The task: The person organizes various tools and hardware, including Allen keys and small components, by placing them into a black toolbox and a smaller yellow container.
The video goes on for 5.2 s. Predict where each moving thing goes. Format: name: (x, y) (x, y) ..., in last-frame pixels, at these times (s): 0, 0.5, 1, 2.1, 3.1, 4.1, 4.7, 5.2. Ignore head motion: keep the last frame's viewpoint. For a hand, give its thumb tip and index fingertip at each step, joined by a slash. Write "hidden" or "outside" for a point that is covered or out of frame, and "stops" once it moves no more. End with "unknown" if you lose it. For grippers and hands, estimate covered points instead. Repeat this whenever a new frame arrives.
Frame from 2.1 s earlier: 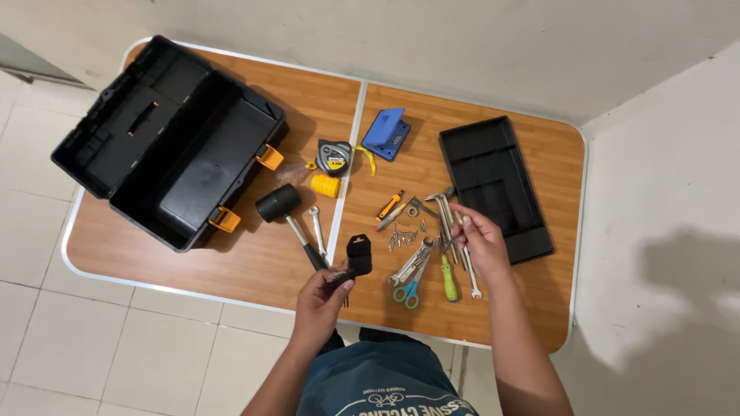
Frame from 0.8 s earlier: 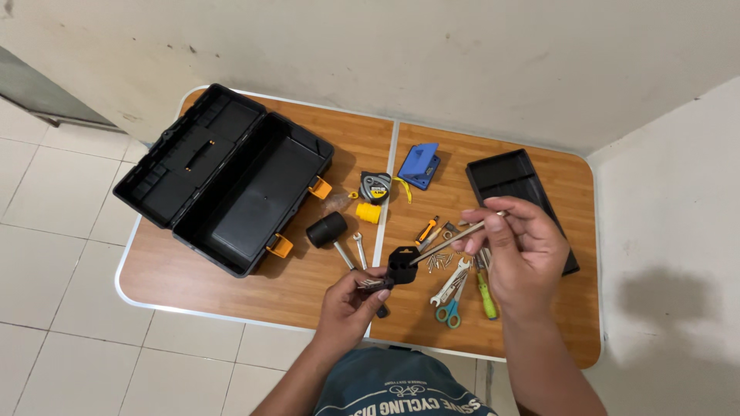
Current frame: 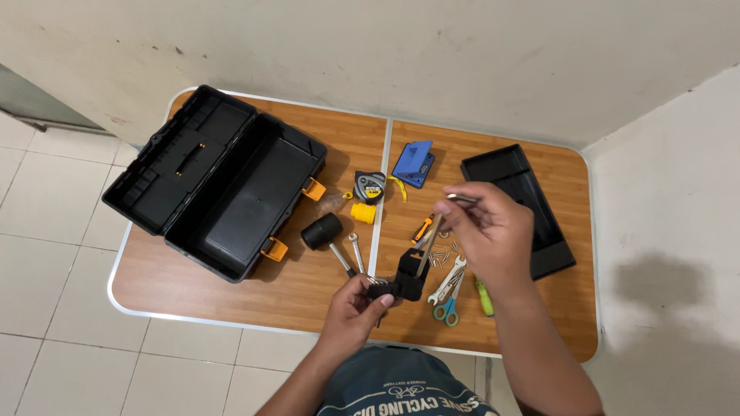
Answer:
black hex key holder: (406, 278) (394, 256) (382, 264) (411, 264) (422, 267) (443, 283) (431, 293) (423, 286)
medium silver hex key: (431, 239) (402, 283) (393, 293) (420, 291) (429, 297) (486, 238) (472, 242) (452, 232)
thin silver hex key: hidden hidden hidden (517, 220) (489, 273) (511, 247) (493, 262) (489, 248)
left hand: (390, 298)/(383, 295) (379, 277)/(378, 274) (370, 286)/(368, 287) (397, 285)/(396, 283) (404, 288)/(400, 284) (413, 300)/(413, 295) (414, 313)/(404, 302) (406, 302)/(403, 290)
right hand: (446, 204)/(451, 191) (426, 231)/(418, 220) (482, 239)/(481, 237) (529, 212)/(530, 212) (500, 244)/(495, 234) (526, 203)/(524, 202) (510, 205)/(506, 208) (519, 203)/(500, 201)

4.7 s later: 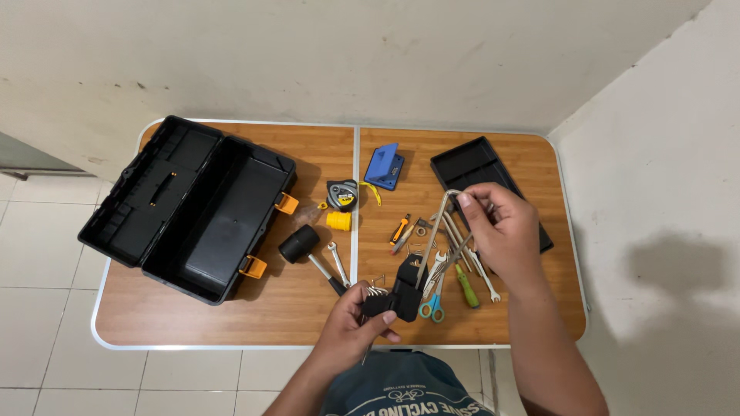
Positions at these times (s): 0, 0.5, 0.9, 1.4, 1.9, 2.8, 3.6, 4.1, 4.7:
black hex key holder: (405, 292) (395, 287) (390, 284) (390, 287) (394, 291) (400, 299) (398, 307) (394, 287) (387, 269)
medium silver hex key: (432, 237) (418, 230) (408, 224) (407, 226) (411, 229) (424, 237) (420, 241) (409, 223) (397, 204)
thin silver hex key: (454, 254) (452, 241) (457, 252) (445, 240) (429, 237) (435, 245) (441, 249) (413, 243) (400, 279)
left hand: (389, 314)/(380, 305) (379, 304)/(377, 293) (375, 301)/(371, 294) (374, 306)/(370, 295) (379, 310)/(376, 298) (386, 320)/(377, 310) (380, 326)/(374, 315) (382, 305)/(370, 302) (374, 287)/(365, 280)
right hand: (462, 197)/(461, 200) (474, 194)/(457, 195) (481, 207)/(483, 198) (487, 196)/(477, 193) (458, 191)/(443, 191) (458, 203)/(448, 200) (471, 211)/(455, 216) (422, 215)/(416, 220) (409, 231)/(408, 232)

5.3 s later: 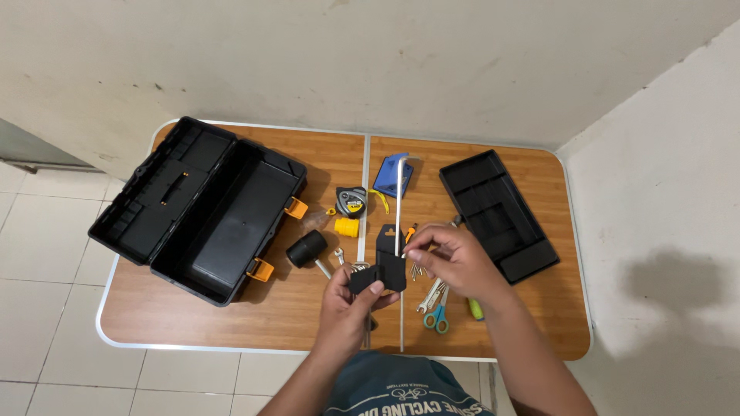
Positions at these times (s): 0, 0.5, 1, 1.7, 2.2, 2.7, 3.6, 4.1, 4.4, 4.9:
black hex key holder: (388, 266) (403, 276) (393, 260) (391, 258) (387, 277) (401, 289) (419, 291) (399, 296) (395, 297) (393, 294)
medium silver hex key: (399, 206) (416, 216) (401, 274) (396, 296) (395, 309) (416, 318) (424, 325) (400, 332) stops
thin silver hex key: (402, 303) (412, 317) (405, 301) (401, 301) (400, 314) (422, 321) (429, 328) (405, 335) stops
large silver hex key: hidden hidden hidden (462, 251) (462, 251) (454, 238) (502, 207) (443, 224) (427, 229) (405, 245)
left hand: (377, 284)/(372, 276) (391, 290)/(382, 288) (383, 275)/(378, 270) (381, 273)/(376, 265) (376, 294)/(370, 284) (395, 307)/(388, 297) (407, 307)/(398, 300) (384, 312)/(374, 302) (380, 314)/(373, 306) (379, 312)/(367, 306)
right hand: (413, 254)/(411, 252) (428, 180)/(423, 171) (415, 232)/(407, 225) (469, 235)/(462, 219) (475, 261)/(474, 258) (448, 247)/(454, 249) (501, 203)/(495, 197) (442, 232)/(437, 213) (429, 233)/(423, 210) (405, 246)/(402, 228)

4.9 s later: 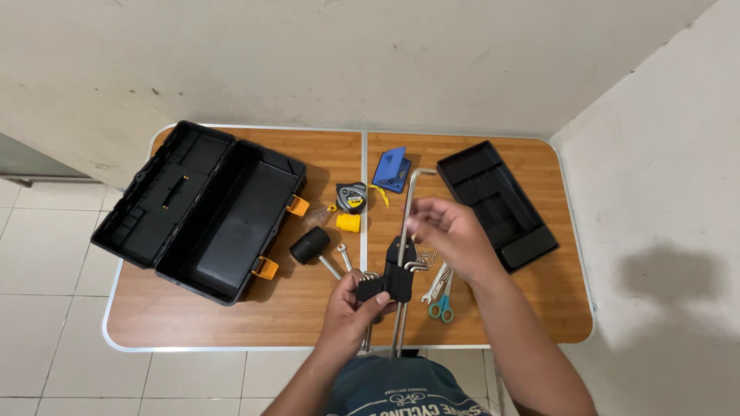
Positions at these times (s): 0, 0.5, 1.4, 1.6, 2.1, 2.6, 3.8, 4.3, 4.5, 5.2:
black hex key holder: (397, 277) (390, 271) (397, 267) (402, 267) (409, 266) (429, 269) (413, 289) (420, 297) (423, 307) (417, 286)
medium silver hex key: (400, 312) (392, 303) (403, 302) (411, 300) (421, 297) (432, 302) hidden hidden hidden (418, 319)
thin silver hex key: (405, 314) (398, 306) (409, 303) (417, 301) (426, 297) (437, 302) hidden hidden hidden (424, 319)
large silver hex key: (406, 225) (387, 285) (403, 297) (412, 293) (422, 290) (433, 298) hidden hidden hidden (414, 318)
longest thick silver hex key: (473, 238) (473, 238) (473, 238) (468, 230) (469, 218) (526, 190) (465, 206) (508, 215) (526, 223) (433, 201)
left hand: (384, 295)/(372, 290) (378, 286)/(369, 285) (387, 282)/(378, 282) (394, 284)/(388, 279) (403, 283)/(397, 277) (419, 285)/(408, 282) (406, 312)/(389, 311) (415, 327)/(397, 330) (423, 325)/(400, 329) (409, 308)/(392, 308)
right hand: (407, 229)/(403, 212) (405, 231)/(399, 223) (484, 239)/(483, 237) (467, 237)/(474, 240) (469, 228)/(469, 226) (519, 187)/(535, 133) (471, 194)/(480, 146) (529, 191)/(533, 145) (545, 212)/(561, 153) (432, 189)/(433, 129)

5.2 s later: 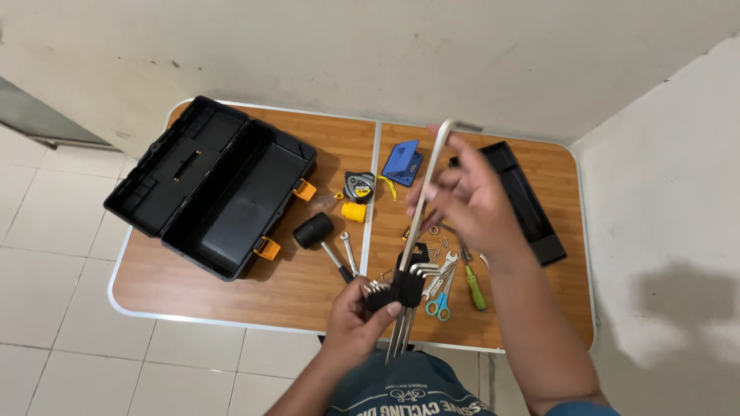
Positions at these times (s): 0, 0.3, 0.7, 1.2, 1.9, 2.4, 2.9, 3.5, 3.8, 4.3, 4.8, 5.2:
black hex key holder: (406, 285) (404, 282) (403, 277) (405, 273) (404, 276) (406, 273) (406, 268) (408, 267) (408, 266) (406, 267) (401, 267) (397, 264)
medium silver hex key: (404, 318) (404, 316) (404, 311) (406, 311) (403, 312) (407, 309) (406, 306) (408, 305) (408, 305) (407, 308) (404, 305) (400, 299)
thin silver hex key: (409, 319) (410, 317) (409, 314) (413, 313) (410, 314) (414, 310) (413, 308) (415, 307) (415, 307) (414, 308) (411, 306) (407, 301)
large silver hex key: (398, 317) (398, 315) (398, 311) (401, 311) (397, 312) (401, 309) (400, 306) (402, 305) (403, 306) (401, 308) (398, 305) (395, 299)
longest thick silver hex key: (422, 199) (409, 206) (404, 205) (403, 205) (406, 200) (406, 202) (409, 197) (410, 196) (407, 201) (401, 217) (395, 241) (389, 266)
left hand: (395, 306)/(379, 304) (391, 299)/(377, 297) (388, 290)/(379, 285) (388, 283)/(381, 277) (388, 288)/(380, 283) (391, 283)/(382, 279) (390, 277)/(386, 272) (392, 279)/(387, 272) (391, 277)/(386, 270) (391, 277)/(383, 273) (389, 278)/(381, 275) (386, 275)/(380, 268)
right hand: (426, 187)/(433, 127) (411, 193)/(406, 144) (408, 188)/(405, 152) (408, 183)/(401, 154) (411, 179)/(404, 149) (409, 183)/(405, 157) (411, 181)/(403, 151) (411, 179)/(403, 152) (409, 179)/(404, 153) (425, 160)/(410, 156) (417, 177)/(405, 174) (415, 199)/(403, 194)

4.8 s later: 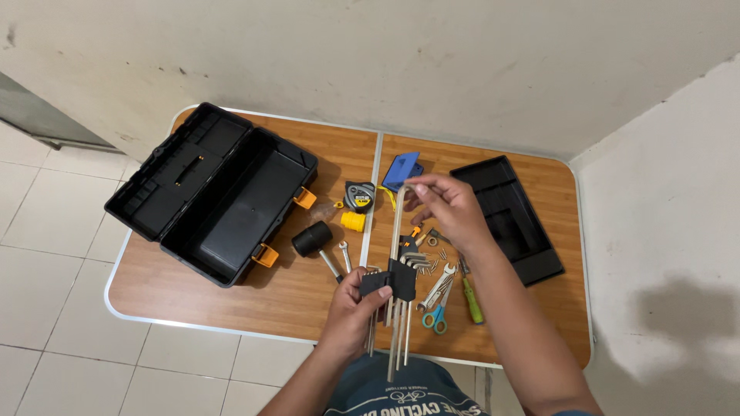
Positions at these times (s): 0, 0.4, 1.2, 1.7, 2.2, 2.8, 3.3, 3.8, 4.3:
black hex key holder: (400, 278) (396, 275) (373, 271) (347, 260) (319, 249) (333, 244) (331, 241) (323, 244) (332, 263)
medium silver hex key: (402, 317) (399, 311) (373, 305) (345, 295) (318, 281) hidden hidden hidden hidden
thin silver hex key: (409, 318) (406, 312) (379, 307) (351, 296) (323, 283) hidden hidden hidden hidden
large silver hex key: (397, 317) (393, 311) (368, 305) (340, 294) (312, 281) hidden hidden hidden hidden
longest thick silver hex key: (394, 252) (388, 277) (360, 306) (332, 294) (305, 283) hidden hidden hidden hidden
left hand: (388, 289)/(380, 285) (385, 286)/(379, 278) (361, 278)/(355, 276) (335, 270)/(331, 267) (310, 256)/(301, 259) (317, 269)/(317, 246) (322, 273)/(329, 252) (322, 266)/(327, 258) (328, 263)/(329, 265)
right hand: (418, 189)/(406, 186) (415, 211)/(403, 205) (392, 250)/(380, 237) (356, 233)/(352, 248) (334, 255)/(331, 253) (347, 256)/(345, 253) (330, 245)/(333, 242) (348, 244)/(336, 240) (351, 262)/(348, 269)

